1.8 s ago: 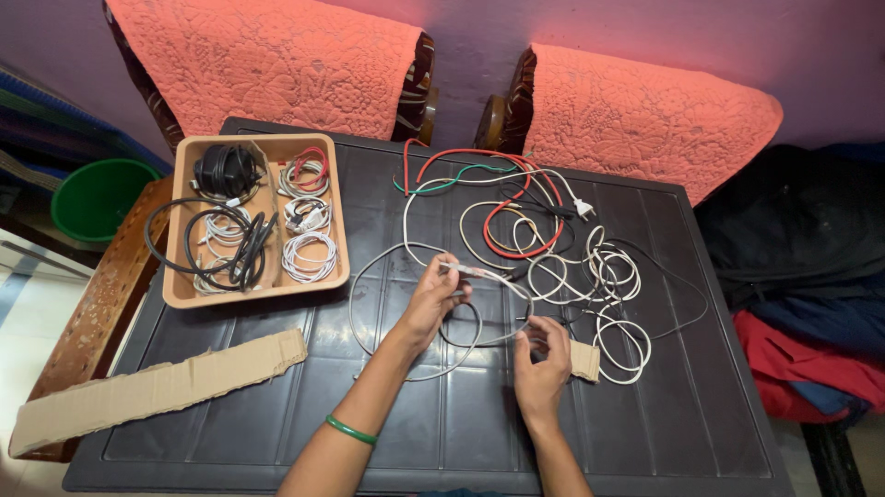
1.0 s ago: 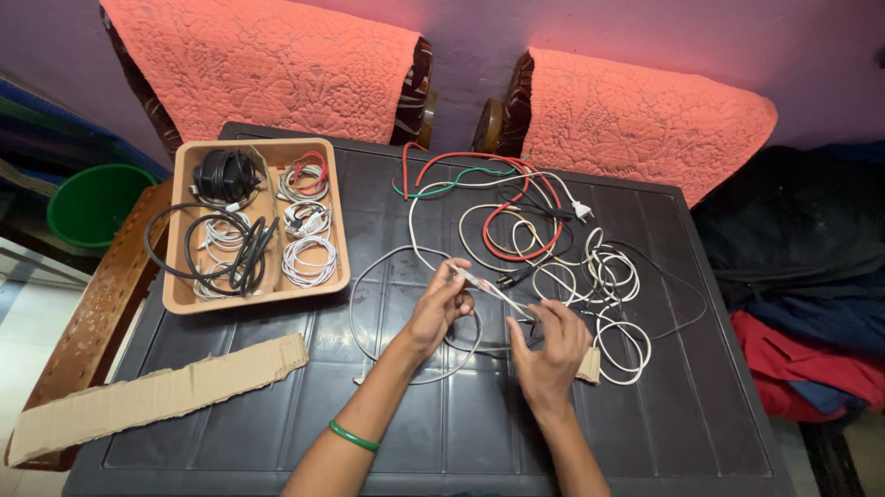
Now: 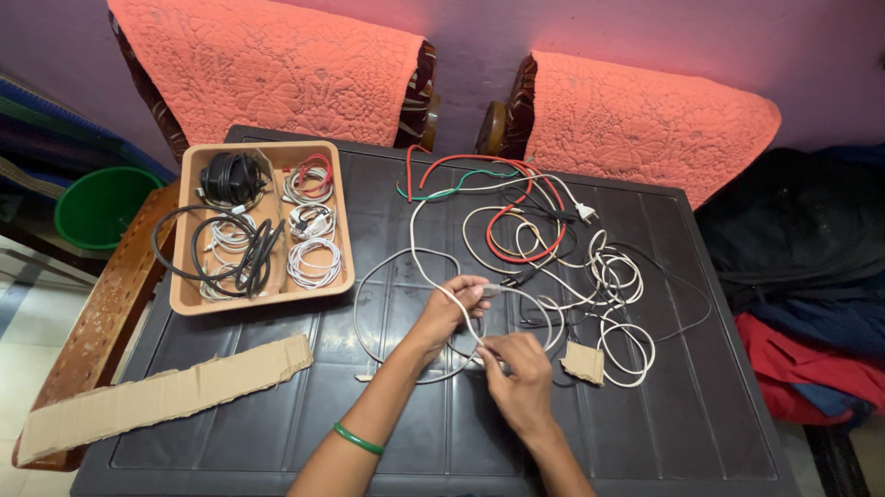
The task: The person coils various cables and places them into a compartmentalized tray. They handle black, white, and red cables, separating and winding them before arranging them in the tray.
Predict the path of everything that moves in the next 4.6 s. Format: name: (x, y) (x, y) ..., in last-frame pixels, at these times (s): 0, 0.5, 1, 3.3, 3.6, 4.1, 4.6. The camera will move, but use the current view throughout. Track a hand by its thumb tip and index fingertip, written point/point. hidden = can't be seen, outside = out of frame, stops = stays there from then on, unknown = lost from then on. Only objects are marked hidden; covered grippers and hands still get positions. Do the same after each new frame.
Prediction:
gray USB cable: (454, 370) (464, 360) (466, 360) (533, 300) (563, 314) (503, 310) (483, 324)
left hand: (479, 288)/(487, 285) (483, 293)/(491, 285) (479, 309)/(482, 303) (431, 287)/(421, 277) (439, 282)/(434, 276) (484, 293)/(496, 289) (477, 287)/(488, 298)
right hand: (482, 349)/(487, 341) (541, 315)/(554, 298) (536, 314)/(533, 309) outside (737, 322)/(725, 323) (495, 310)/(486, 316) (499, 323)/(494, 323)

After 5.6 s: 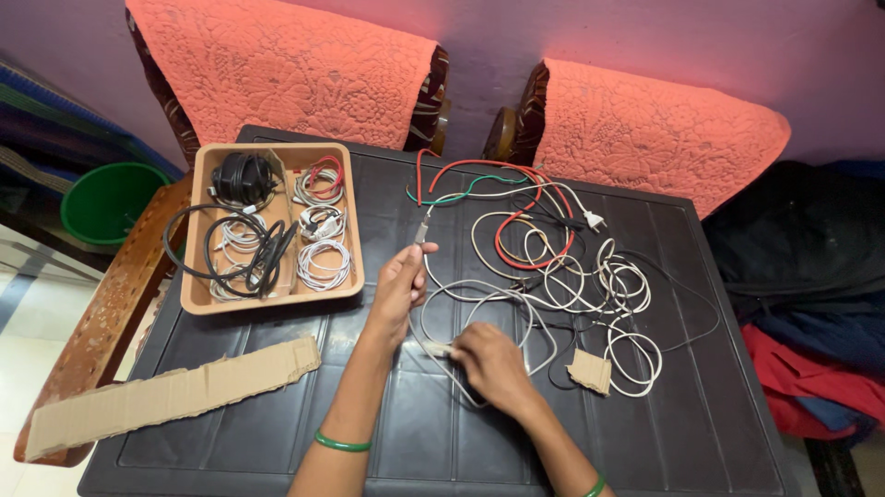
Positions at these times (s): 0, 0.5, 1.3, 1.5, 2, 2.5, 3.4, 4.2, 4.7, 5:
gray USB cable: (477, 306) (479, 312) (483, 338) (479, 365) (479, 364) (481, 353) (508, 324) (492, 336) (487, 316) (503, 307)
left hand: (414, 248)/(435, 250) (420, 251)/(441, 255) (482, 294)/(487, 311) (490, 309)/(495, 313) (499, 320)/(490, 336) (482, 306)/(469, 326) (503, 318)/(507, 313) (505, 331)/(500, 301) (485, 310)/(486, 300) (483, 300)/(486, 290)
right hand: (458, 355)/(461, 349) (559, 319)/(562, 305) (522, 298)/(530, 272) (487, 318)/(486, 280) (487, 325)/(481, 299) (501, 329)/(488, 318) (563, 277)/(549, 272) (501, 315)/(500, 331) (503, 348)/(516, 366) (559, 352)/(549, 375)

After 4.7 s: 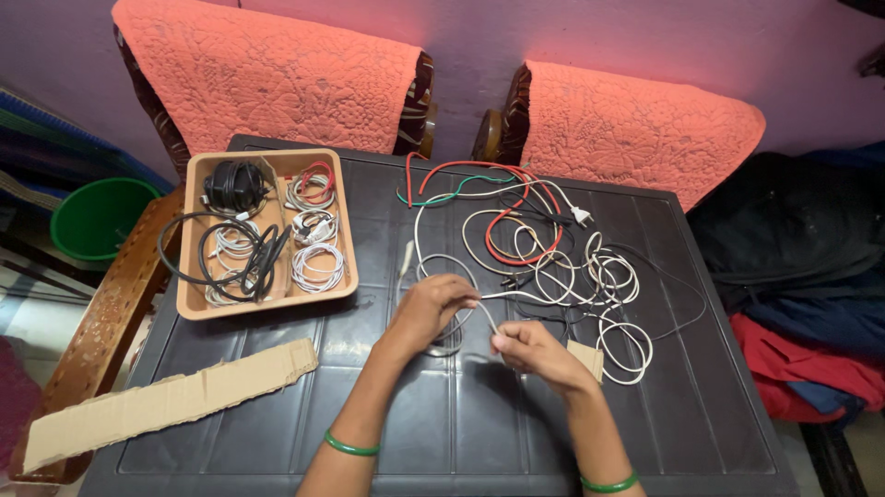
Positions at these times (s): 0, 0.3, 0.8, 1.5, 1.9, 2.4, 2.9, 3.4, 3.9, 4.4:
gray USB cable: (477, 309) (492, 298) (514, 296) (518, 312) (509, 309) (497, 330) (527, 311) (550, 287) (553, 276) (534, 272)
left hand: (475, 303)/(475, 293) (473, 293)/(475, 284) (483, 301)/(487, 292) (508, 331)/(510, 318) (492, 320)/(488, 312) (485, 304)/(481, 295) (478, 295)/(473, 297) (503, 320)/(493, 322) (500, 325)/(494, 322) (495, 333)/(496, 322)
right hand: (495, 339)/(508, 357) (548, 339)/(540, 362) (620, 307)/(597, 316) (543, 285)/(538, 278) (509, 319)/(510, 323) (507, 345)/(503, 365) (575, 315)/(559, 336) (610, 287)/(585, 298) (612, 263)/(588, 269) (526, 268)/(522, 250)

